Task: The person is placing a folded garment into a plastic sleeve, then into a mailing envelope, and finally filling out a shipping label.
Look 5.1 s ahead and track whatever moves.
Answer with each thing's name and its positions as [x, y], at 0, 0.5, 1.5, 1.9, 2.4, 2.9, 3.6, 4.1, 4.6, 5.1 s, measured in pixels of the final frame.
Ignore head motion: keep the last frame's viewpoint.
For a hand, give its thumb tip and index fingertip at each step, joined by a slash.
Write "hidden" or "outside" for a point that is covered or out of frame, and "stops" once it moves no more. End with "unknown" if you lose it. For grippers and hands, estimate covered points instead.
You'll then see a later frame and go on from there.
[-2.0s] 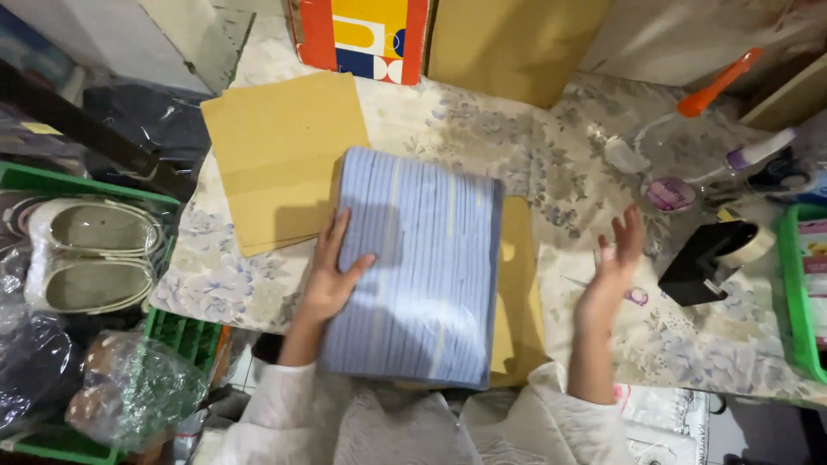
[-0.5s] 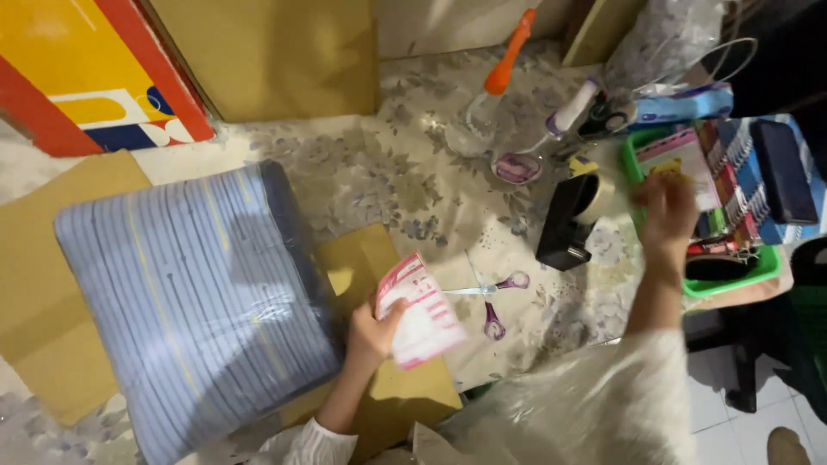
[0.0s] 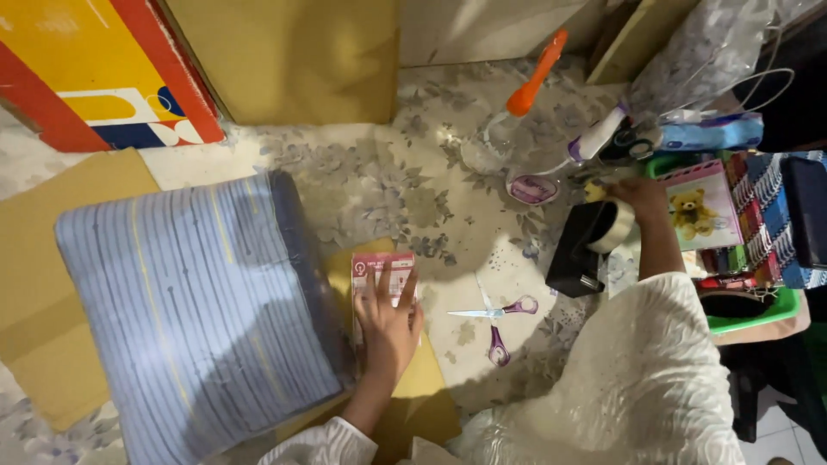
small yellow label strip: [594, 190] [541, 256] [416, 360] [410, 364] [404, 366] stops
black pen: hidden hidden [520, 249] [536, 257] [504, 359] [458, 378] [443, 395] [439, 396] [432, 396] [427, 398]
left hand: [417, 300]/[412, 267] [491, 304]/[484, 272] [407, 371]/[404, 358] [401, 370]/[400, 365] [386, 402]/[391, 394] [389, 401]/[400, 373] [387, 397]/[389, 389] stops
right hand: [605, 185]/[619, 180] [559, 261]/[551, 261] [580, 242]/[557, 234] [541, 236]/[561, 239] [490, 338]/[480, 328] [422, 365]/[420, 357] [400, 375]/[416, 372] [404, 374]/[411, 378] [397, 372]/[401, 377] [394, 370]/[399, 378]

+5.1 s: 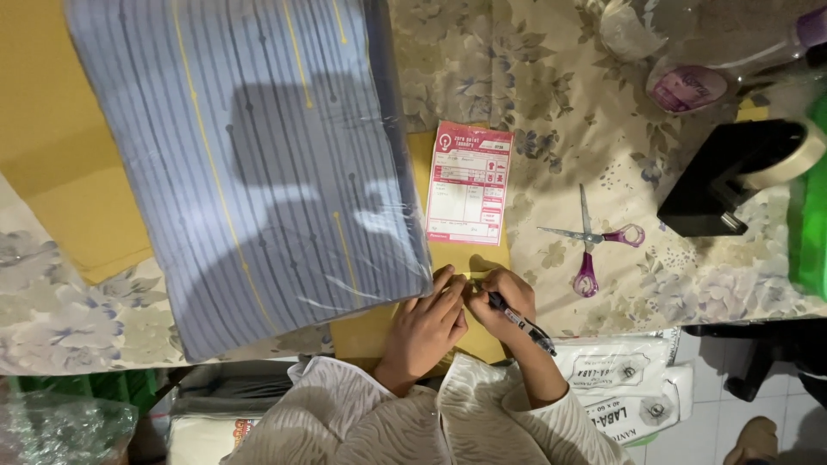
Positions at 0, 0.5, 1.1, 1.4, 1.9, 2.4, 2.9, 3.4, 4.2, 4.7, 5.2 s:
black pen: [517, 319] [519, 320] [521, 323] [523, 318] [530, 319] [531, 318] [533, 318] [536, 319] [538, 319] [539, 322] [740, 306]
left hand: [459, 309]/[461, 296] [459, 309]/[461, 295] [460, 308]/[462, 298] [460, 309]/[464, 294] [463, 306]/[470, 292] [461, 308]/[469, 294] [460, 306]/[473, 287] [462, 307]/[473, 285] [464, 305]/[474, 284] [462, 305]/[475, 282] [477, 297]/[482, 270]
right hand: [477, 282]/[486, 292] [481, 284]/[487, 293] [482, 285]/[488, 293] [486, 286]/[491, 289] [478, 279]/[492, 288] [489, 280]/[497, 289] [496, 280]/[501, 291] [495, 279]/[504, 293] [502, 280]/[507, 294] [504, 280]/[508, 294] [736, 287]/[786, 289]

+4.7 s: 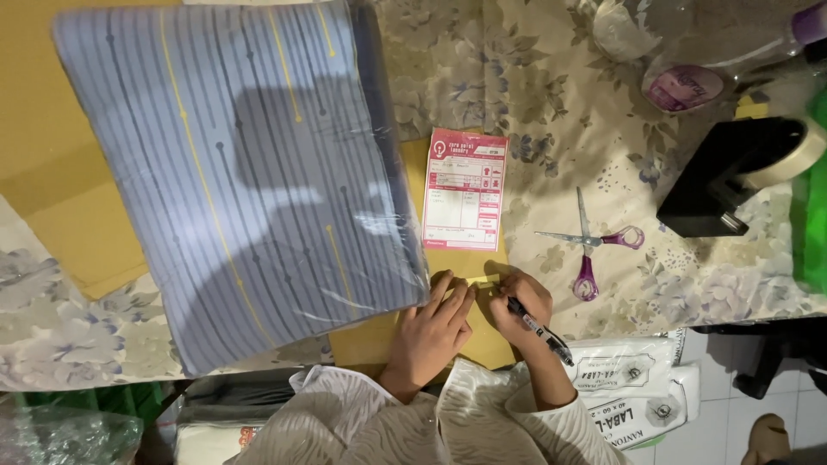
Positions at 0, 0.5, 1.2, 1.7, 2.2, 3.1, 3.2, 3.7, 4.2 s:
small yellow label strip: [481, 280] [489, 284] [482, 276] [489, 282] [487, 279] [469, 352] [453, 358] [345, 385] [306, 390]
black pen: [538, 328] [740, 309] hidden hidden hidden hidden hidden hidden hidden
left hand: [460, 312]/[473, 289] [475, 303]/[479, 277] [473, 292]/[472, 278] [477, 289]/[478, 285] [477, 292]/[476, 281] [462, 358]/[470, 334] [439, 366]/[444, 332] [330, 386]/[323, 355] [288, 407]/[269, 369]
right hand: [501, 286]/[506, 300] [736, 289]/[787, 291] outside [747, 189]/[731, 213] [727, 234]/[725, 239] [498, 367]/[493, 332] [470, 378]/[480, 315] [368, 415]/[384, 357] [331, 383]/[343, 324]

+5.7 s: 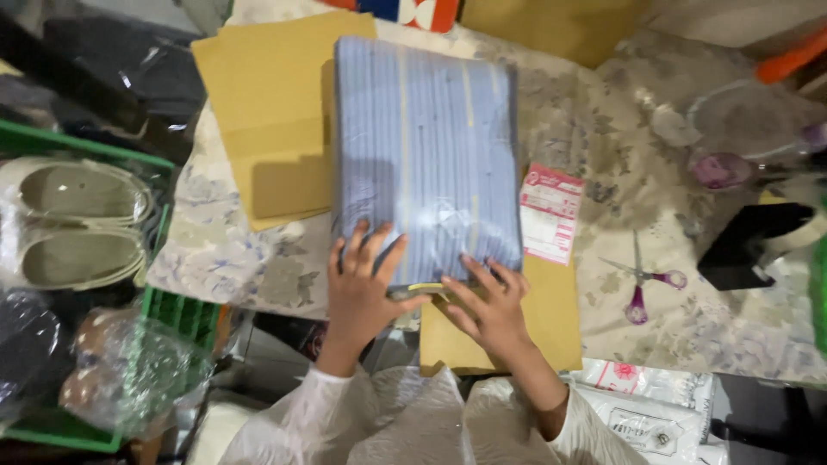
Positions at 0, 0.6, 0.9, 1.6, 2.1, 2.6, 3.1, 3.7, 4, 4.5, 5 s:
pink and white receipt form: [550, 214] [561, 220] [618, 228] [588, 333] [560, 293] [570, 286] [570, 286] [572, 283] [572, 283] [565, 286] [551, 301]
black pen: hidden hidden hidden hidden outside [772, 199] [691, 225] [605, 305] [614, 305] [650, 301] [667, 327]
left hand: [431, 290]/[407, 238] [362, 243]/[333, 209] [398, 263]/[371, 238] [571, 307]/[564, 278] [554, 278]/[544, 271] [565, 275]/[547, 241] [560, 286]/[564, 249] [563, 280]/[573, 246] [563, 280]/[574, 248] [574, 334]/[569, 311] [509, 300]/[508, 295]
right hand: [452, 300]/[452, 277] [572, 230]/[587, 225] [628, 246]/[623, 239] [616, 335]/[602, 318] outside [808, 192]/[799, 187] [686, 229]/[692, 227] [573, 286]/[577, 284] [578, 284]/[583, 284] [609, 284]/[617, 286] [628, 309]/[632, 307]

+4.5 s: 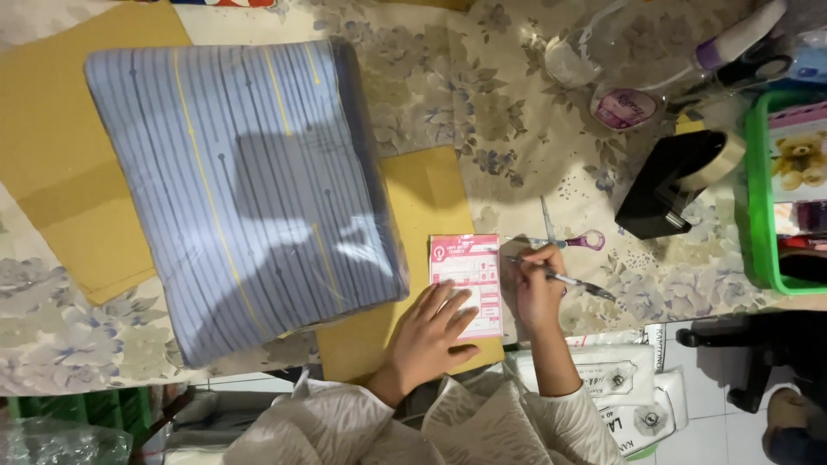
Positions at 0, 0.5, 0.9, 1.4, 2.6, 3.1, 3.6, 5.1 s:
pink and white receipt form: [465, 285] [463, 296] [459, 295] [460, 295] [473, 290] [457, 259] [448, 244] [448, 244]
black pen: [562, 278] [582, 303] [521, 307] [528, 305] outside hidden hidden [585, 329]
black smartphone: hidden hidden hidden hidden hidden hidden outside [533, 321]
left hand: [481, 336]/[473, 312] [417, 306]/[419, 297] [412, 308]/[415, 300] [418, 309]/[418, 300] [467, 337]/[468, 324] [466, 311]/[475, 286] [466, 294]/[466, 271] [516, 300]/[507, 288]
right hand: [521, 265]/[526, 268] [542, 290]/[546, 287] [492, 291]/[494, 287] [495, 290]/[498, 289] outside unknown

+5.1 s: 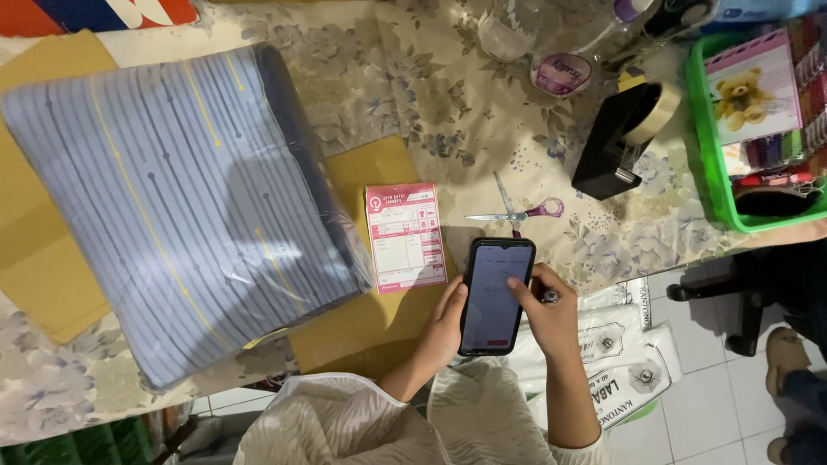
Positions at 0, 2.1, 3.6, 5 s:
black pen: [549, 297] [607, 244] [607, 242] [672, 256]
black smartphone: [496, 297] [554, 247] stops
left hand: [471, 278]/[469, 269] [424, 455]/[423, 454] [418, 296]/[433, 272] [420, 296]/[430, 272]
right hand: [513, 279]/[514, 277] [596, 243]/[587, 224] [578, 235]/[586, 240] [652, 268]/[644, 259]

